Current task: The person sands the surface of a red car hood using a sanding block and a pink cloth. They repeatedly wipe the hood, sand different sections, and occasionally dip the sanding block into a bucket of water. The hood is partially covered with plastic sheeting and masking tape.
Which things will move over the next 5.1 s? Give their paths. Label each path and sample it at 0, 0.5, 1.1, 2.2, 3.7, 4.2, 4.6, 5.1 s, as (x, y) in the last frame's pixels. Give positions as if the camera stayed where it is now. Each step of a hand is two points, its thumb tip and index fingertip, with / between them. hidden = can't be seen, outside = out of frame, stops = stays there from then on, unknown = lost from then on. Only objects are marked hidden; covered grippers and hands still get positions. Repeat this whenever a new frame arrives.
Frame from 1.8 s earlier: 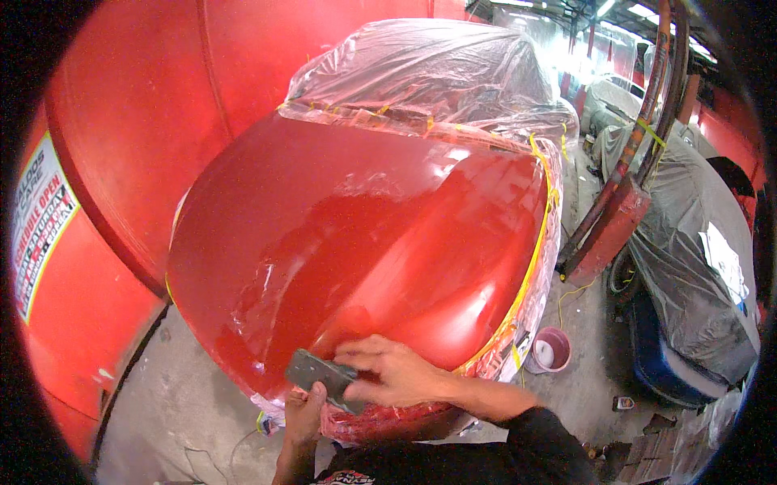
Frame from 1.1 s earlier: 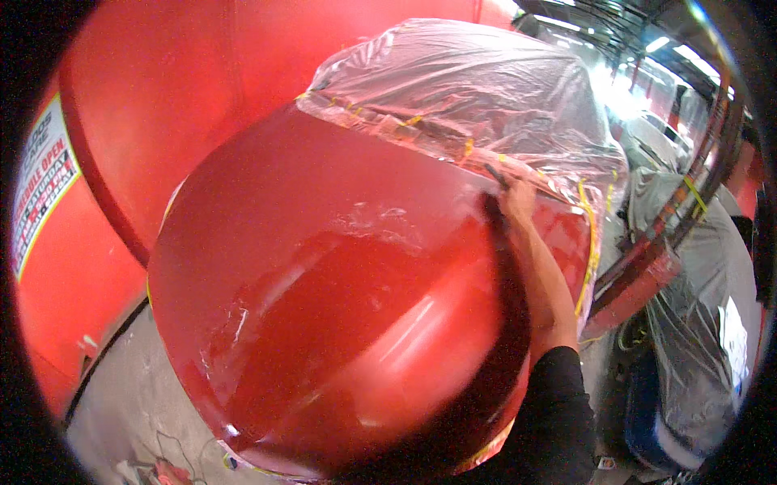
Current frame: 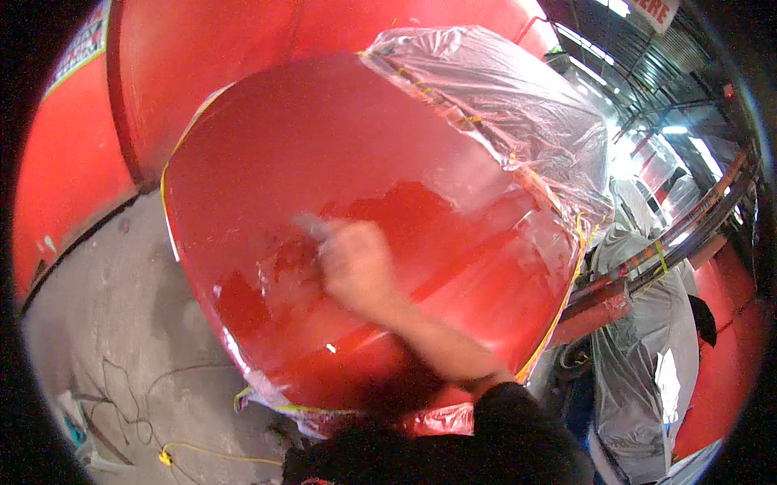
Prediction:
pink cloth: hidden hidden (210, 453) (235, 465) (257, 369) (229, 271) (430, 200) (292, 321)
black rubber squeegee: (312, 227) (435, 179) (321, 183) (218, 288) (358, 371) (541, 335) (557, 362) (559, 347)
sanding block with sandpaper: hidden hidden hidden hidden (386, 371) (542, 351) (558, 379) (562, 360)
left hand: (242, 464)/(246, 472) (203, 439)/(206, 446) (205, 437)/(207, 442) (232, 455)/(235, 459) (250, 361)/(254, 350) (252, 260)/(229, 245) (442, 210)/(436, 199) (309, 328)/(295, 301)
right hand: (337, 255)/(330, 234) (433, 185)/(432, 174) (343, 216)/(334, 196) (235, 303)/(229, 288) (383, 380)/(364, 354) (529, 350)/(540, 339) (551, 374)/(563, 365) (550, 354)/(560, 348)

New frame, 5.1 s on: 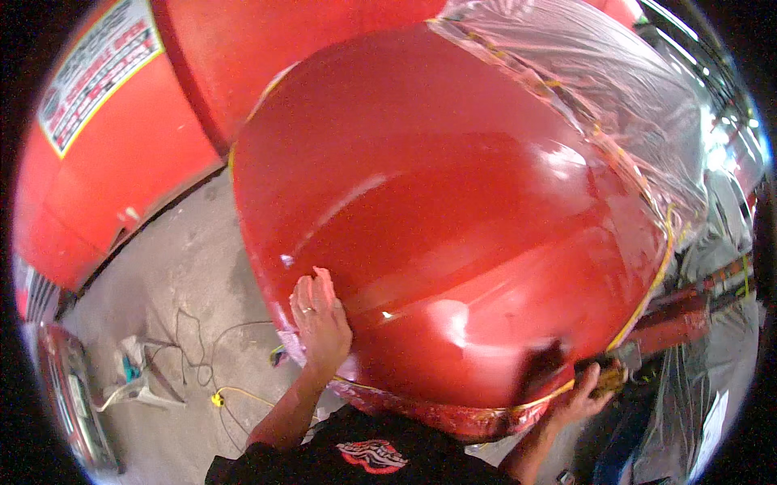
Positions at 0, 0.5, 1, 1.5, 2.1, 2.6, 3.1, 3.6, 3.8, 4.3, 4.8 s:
pink cloth: (319, 286) (543, 186) (586, 155) (381, 169) (512, 130) (242, 264) (531, 170) (508, 194) (331, 279) (263, 268) (247, 359)
black rubber squeegee: (611, 361) (647, 326) (651, 344) (650, 320) (681, 285) (669, 240) (661, 240) (651, 235) (653, 227) (684, 302) (619, 416)
sanding block with sandpaper: (609, 378) (641, 348) (646, 359) (644, 338) (676, 310) (667, 263) (656, 266) (646, 256) (644, 244) (675, 316) (611, 424)
left hand: (337, 295)/(324, 267) (561, 200)/(557, 178) (600, 168)/(593, 155) (406, 166)/(395, 159) (525, 138)/(525, 131) (247, 254)/(241, 251) (544, 184)/(538, 182) (528, 211)/(525, 197) (353, 270)/(343, 253) (276, 266)/(267, 254) (241, 339)/(245, 342)
right hand: (597, 368)/(612, 363) (627, 340)/(644, 331) (637, 352)/(651, 349) (635, 329)/(649, 328) (662, 302)/(682, 292) (654, 252)/(670, 246) (633, 257)/(663, 247) (630, 245)/(655, 239) (630, 237)/(654, 232) (668, 300)/(683, 308) (603, 417)/(610, 415)

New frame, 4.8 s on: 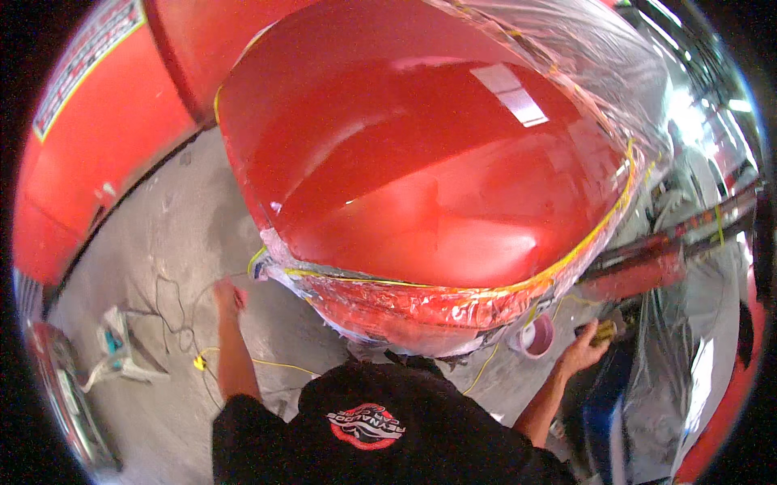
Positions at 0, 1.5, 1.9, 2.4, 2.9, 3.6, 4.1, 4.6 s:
pink cloth: (238, 297) (466, 371) (520, 367) (524, 362) hidden hidden hidden hidden
black rubber squeegee: (611, 324) (533, 389) (556, 358) (553, 341) (512, 366) (502, 372) (487, 362) (437, 423)
sanding block with sandpaper: (603, 332) (543, 382) (565, 358) (552, 366) (516, 380) (508, 384) (495, 377) (450, 424)
pink plastic bucket: (532, 335) (532, 335) (532, 335) (532, 335) (532, 335) (523, 344) (535, 340) (509, 362)
left hand: (232, 276)/(236, 279) (477, 373)/(476, 372) (539, 351)/(526, 361) (541, 356)/(534, 347) (523, 377)/(507, 376) (515, 380)/(500, 382) (501, 370)/(481, 382) (457, 416)/(437, 430)
right hand: (595, 323)/(602, 326) (531, 386)/(530, 386) (563, 362)/(570, 341) (575, 350)/(572, 337) (540, 358)/(536, 363) (539, 355)/(547, 353) (538, 343)/(541, 341) (506, 380)/(503, 374)

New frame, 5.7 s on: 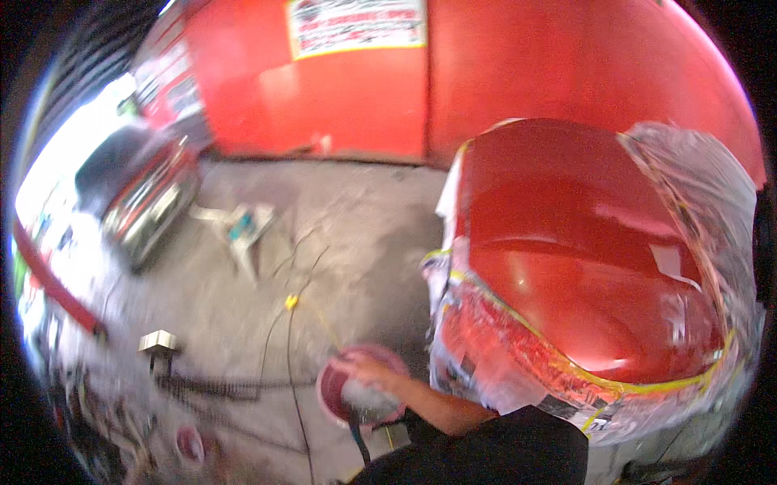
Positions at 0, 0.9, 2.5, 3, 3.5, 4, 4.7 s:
pink cloth: hidden hidden (438, 122) (446, 132) (455, 143) (463, 154) (454, 186)
black rubber squeegee: hidden (274, 306) (463, 134) (463, 147) (462, 159) (462, 171) (458, 205)
sanding block with sandpaper: hidden (284, 306) (459, 136) (476, 151) (476, 157) (454, 169) (446, 197)
pink plastic bucket: (364, 388) (369, 216) (433, 211) (446, 210) stops
left hand: (324, 440)/(329, 455) (284, 293)/(284, 309) (460, 134)/(464, 135) (477, 148)/(478, 153) (476, 156)/(477, 155) (458, 167)/(459, 163) (450, 199)/(453, 196)
right hand: (332, 366)/(338, 373) (368, 200)/(370, 210) (437, 206)/(435, 211) (444, 211)/(444, 209) (441, 190)/(436, 192) (456, 167)/(456, 175) (442, 198)/(441, 201)

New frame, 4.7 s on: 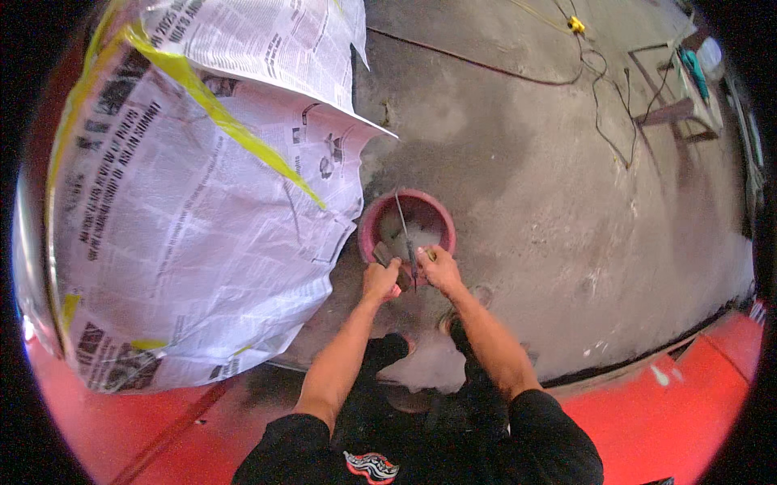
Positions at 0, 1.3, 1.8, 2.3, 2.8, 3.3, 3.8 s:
pink cloth: (395, 291) hidden (409, 261) stops
black rubber squeegee: (385, 256) hidden hidden (425, 251) stops
sanding block with sandpaper: (414, 258) (427, 232) (414, 227) (432, 222) (420, 220) (416, 220) (425, 225)
left hand: (405, 258)/(401, 278) (423, 242)/(421, 240) (425, 241)/(412, 206) (420, 224)/(414, 207) (409, 218)/(414, 207) (391, 217)/(407, 205) (418, 228)/(410, 212)
right hand: (426, 249)/(428, 246) (421, 217)/(418, 207) (413, 225)/(415, 205) (441, 220)/(446, 197) (422, 232)/(423, 205) (422, 227)/(422, 196) (438, 209)/(413, 215)

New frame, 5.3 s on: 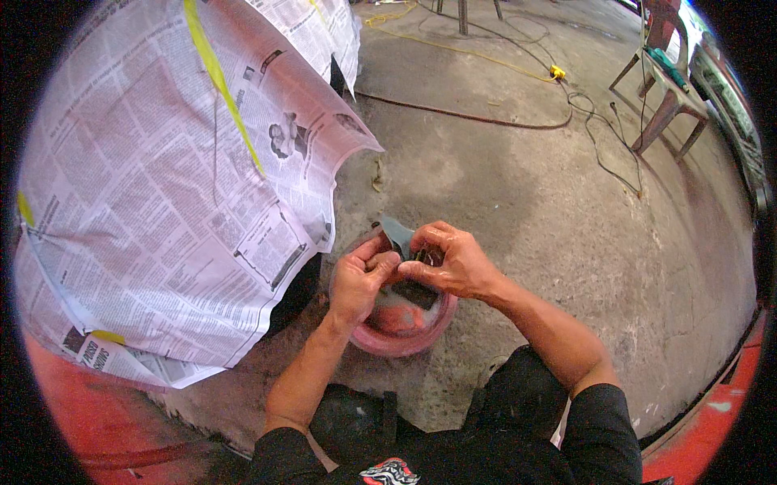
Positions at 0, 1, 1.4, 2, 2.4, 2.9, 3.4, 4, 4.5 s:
left hand: (396, 256)/(396, 232) (358, 237)/(360, 229) (396, 251)/(394, 245) (403, 258)/(403, 250) (388, 248)/(383, 229) (384, 250)/(364, 218) (402, 271)/(380, 216) (397, 265)/(392, 233) (388, 245)/(382, 236)
right hand: (409, 266)/(416, 248) (426, 236)/(431, 245) (411, 271)/(421, 253) (414, 266)/(416, 255) (441, 231)/(434, 232) (429, 226)/(430, 228) (415, 244)/(422, 237) (421, 244)/(425, 210) (410, 260)/(409, 218)

